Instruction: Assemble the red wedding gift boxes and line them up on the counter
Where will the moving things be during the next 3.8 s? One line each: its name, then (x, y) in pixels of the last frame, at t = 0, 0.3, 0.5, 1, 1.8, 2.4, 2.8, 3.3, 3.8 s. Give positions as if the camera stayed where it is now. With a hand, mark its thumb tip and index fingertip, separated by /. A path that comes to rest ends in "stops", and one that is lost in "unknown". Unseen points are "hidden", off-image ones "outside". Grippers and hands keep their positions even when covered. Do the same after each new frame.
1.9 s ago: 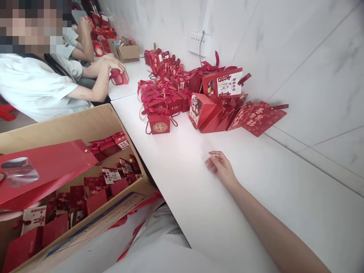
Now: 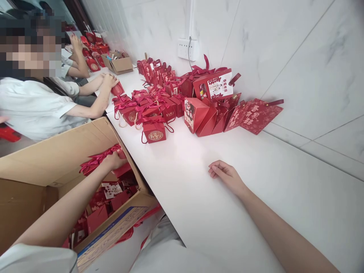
red gift box with cartoon wedding couple: (196, 114) (196, 114) (196, 114) (196, 114) (196, 114) (204, 146) (234, 157) (291, 188) (290, 187)
small plain red gift box: (119, 172) (123, 175) (127, 178) hidden hidden hidden hidden hidden hidden
right hand: (214, 166)/(210, 169) (213, 166)/(210, 168) (212, 165)/(208, 167) (212, 163)/(209, 165) outside (320, 188)/(298, 183) (309, 168)/(308, 145) (331, 183)/(318, 172) (332, 177)/(318, 166)

